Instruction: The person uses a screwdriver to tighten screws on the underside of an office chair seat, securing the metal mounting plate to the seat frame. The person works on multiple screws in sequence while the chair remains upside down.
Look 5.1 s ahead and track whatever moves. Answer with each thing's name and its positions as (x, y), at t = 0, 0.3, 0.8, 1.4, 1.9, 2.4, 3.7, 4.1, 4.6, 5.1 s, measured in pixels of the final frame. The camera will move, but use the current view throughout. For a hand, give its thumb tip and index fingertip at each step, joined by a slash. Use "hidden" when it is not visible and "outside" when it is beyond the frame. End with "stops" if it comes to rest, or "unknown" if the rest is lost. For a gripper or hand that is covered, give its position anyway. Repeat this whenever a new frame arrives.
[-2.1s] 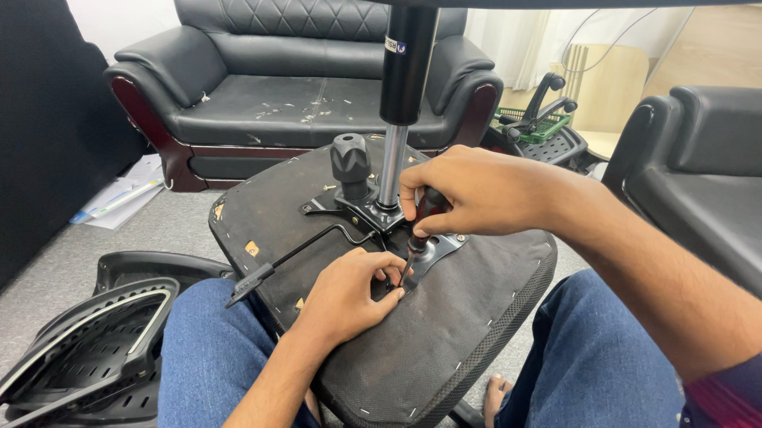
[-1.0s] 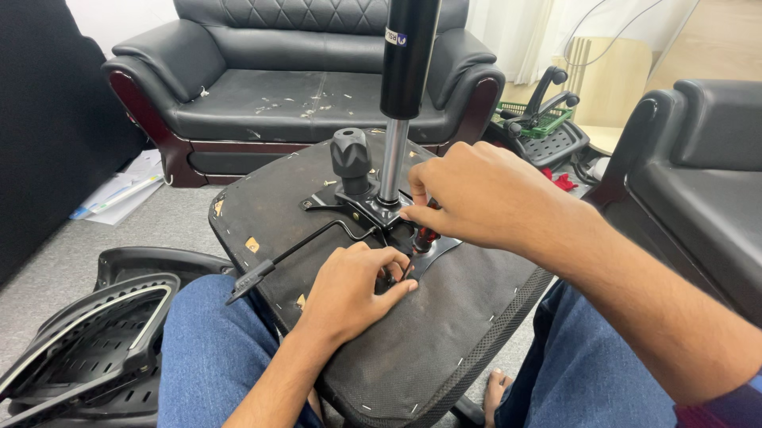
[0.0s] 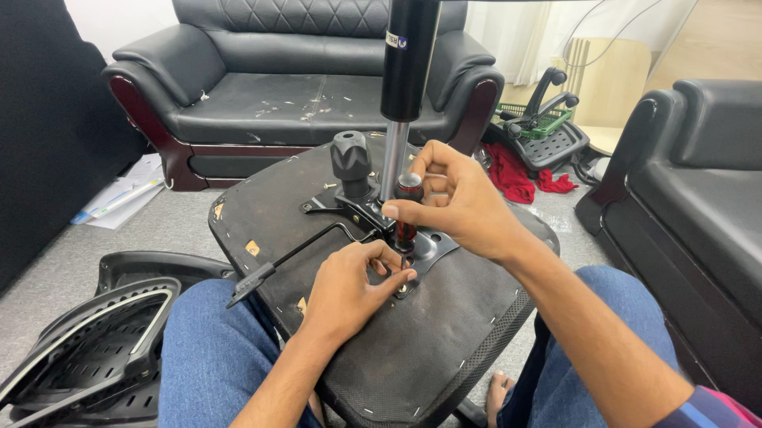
red and black screwdriver: (406, 233) (403, 232) (428, 240) (419, 235) (420, 234) (407, 233) (415, 230) (422, 230) (418, 230) (414, 231)
left hand: (414, 278)/(399, 268) (406, 277)/(411, 266) (418, 272)/(413, 262) (409, 267)/(420, 255) (404, 303)/(399, 284) (410, 267)/(401, 253) (413, 271)/(415, 255) stops
right hand: (393, 211)/(413, 186) (420, 190)/(387, 177) (417, 205)/(431, 186) (426, 220)/(420, 190) (420, 213)/(425, 192) (404, 223)/(400, 183) (409, 203)/(416, 174) (431, 188)/(408, 176) (433, 179)/(411, 171) (439, 182)/(407, 173)

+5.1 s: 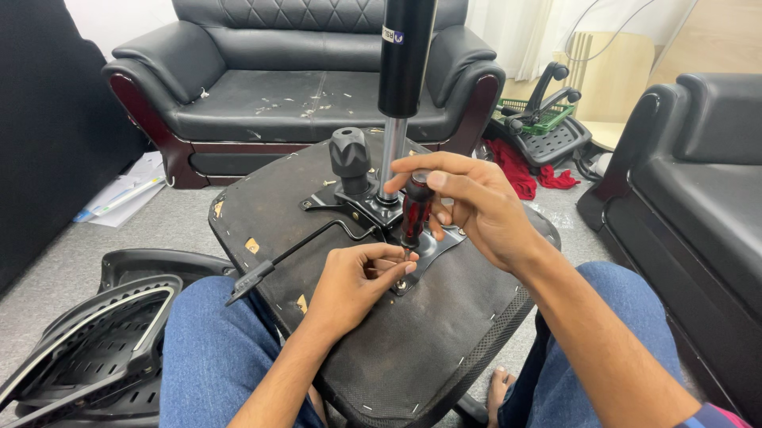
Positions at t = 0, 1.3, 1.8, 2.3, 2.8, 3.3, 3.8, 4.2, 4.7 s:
right hand: (436, 177)/(404, 168) (421, 190)/(395, 182) (400, 205)/(432, 185) (418, 199)/(407, 173) (418, 192)/(402, 171) (431, 184)/(406, 177) (441, 175)/(402, 168) (405, 187)/(410, 166) (402, 193)/(418, 176)

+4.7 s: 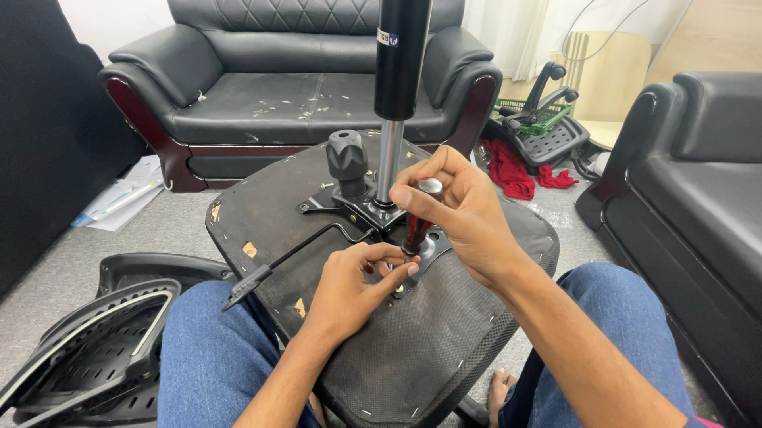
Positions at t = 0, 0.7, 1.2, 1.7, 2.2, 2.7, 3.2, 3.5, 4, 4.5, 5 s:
right hand: (399, 195)/(415, 178) (414, 173)/(400, 166) (420, 172)/(405, 182) (388, 186)/(400, 177) (415, 181)/(404, 183) (404, 181)/(405, 173) (401, 183)/(404, 173) (421, 175)/(399, 182) (424, 177)/(390, 183) (424, 184)/(387, 177) (422, 178)/(386, 177)

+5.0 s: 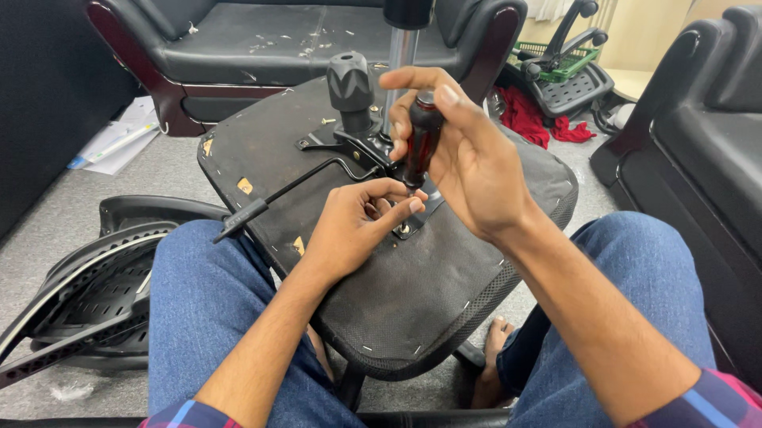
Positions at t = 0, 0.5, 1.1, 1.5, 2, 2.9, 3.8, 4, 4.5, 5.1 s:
red and black screwdriver: (418, 157) (418, 160) (420, 163) (418, 162) (421, 173) (424, 164) (414, 161) (418, 168) (423, 168) (423, 173)
right hand: (440, 91)/(397, 92) (438, 93)/(400, 98) (450, 109)/(400, 96) (436, 102)/(396, 107) (437, 113)/(385, 128) (434, 113)/(421, 100) (431, 105)/(401, 101) (409, 123)/(417, 101) (423, 121)/(427, 108) (404, 124)/(423, 102)

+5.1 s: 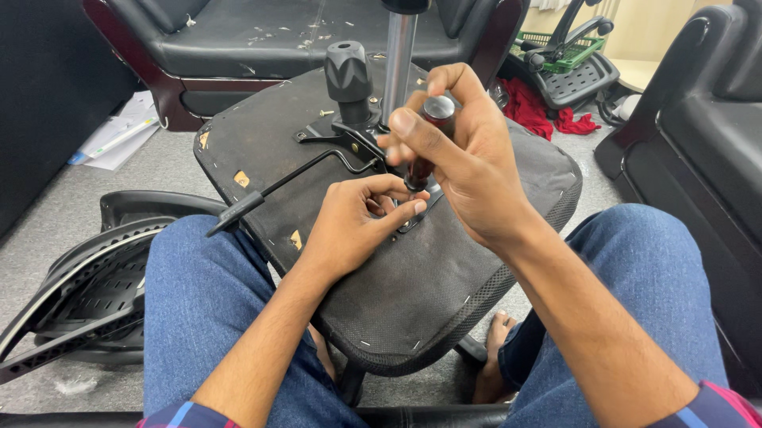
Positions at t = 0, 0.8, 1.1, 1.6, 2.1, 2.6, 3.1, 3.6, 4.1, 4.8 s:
red and black screwdriver: (421, 164) (417, 159) (423, 157) (425, 160) (435, 155) (429, 162) (424, 152) (419, 154) (422, 154) (432, 160)
left hand: (422, 207)/(415, 200) (420, 204)/(417, 193) (420, 205)/(414, 193) (420, 207)/(412, 191) (417, 206)/(413, 191) (423, 210)/(417, 195) (415, 200)/(417, 182) (420, 206)/(416, 193) (418, 214)/(417, 201) (422, 216)/(419, 203)
right hand: (401, 113)/(420, 90) (422, 105)/(406, 90) (442, 99)/(407, 83) (436, 95)/(418, 85) (470, 79)/(429, 81) (418, 115)/(441, 91) (431, 115)/(435, 88) (428, 115)/(424, 92) (433, 104)/(416, 91) (428, 105)/(443, 84)

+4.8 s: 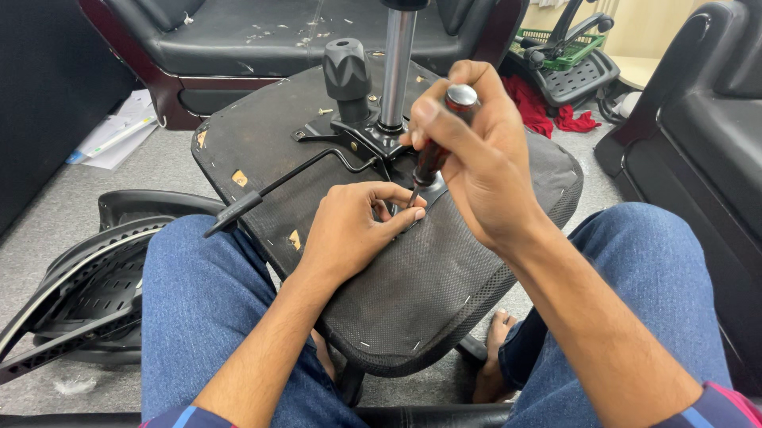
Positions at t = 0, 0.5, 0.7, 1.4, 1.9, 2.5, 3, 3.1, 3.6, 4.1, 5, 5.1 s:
red and black screwdriver: (431, 158) (432, 168) (429, 153) (424, 146) (419, 146) (417, 145) (427, 154) (430, 144) (424, 144) (424, 143) (419, 152) (422, 153)
left hand: (421, 215)/(419, 201) (422, 216)/(420, 204) (419, 215)/(417, 202) (415, 201)/(407, 180) (407, 196)/(420, 190) (415, 197)/(427, 197) (414, 229)/(423, 205) (413, 232)/(421, 206) (416, 209)/(414, 196) (417, 201)/(412, 192) stops
right hand: (427, 103)/(442, 81) (412, 124)/(435, 105) (464, 90)/(412, 92) (446, 89)/(411, 80) (422, 117)/(414, 73) (445, 95)/(403, 84) (436, 102)/(428, 67) (474, 82)/(418, 68) (454, 80)/(410, 77) (449, 74)/(408, 78) (420, 103)/(419, 88) (423, 85)/(409, 83)

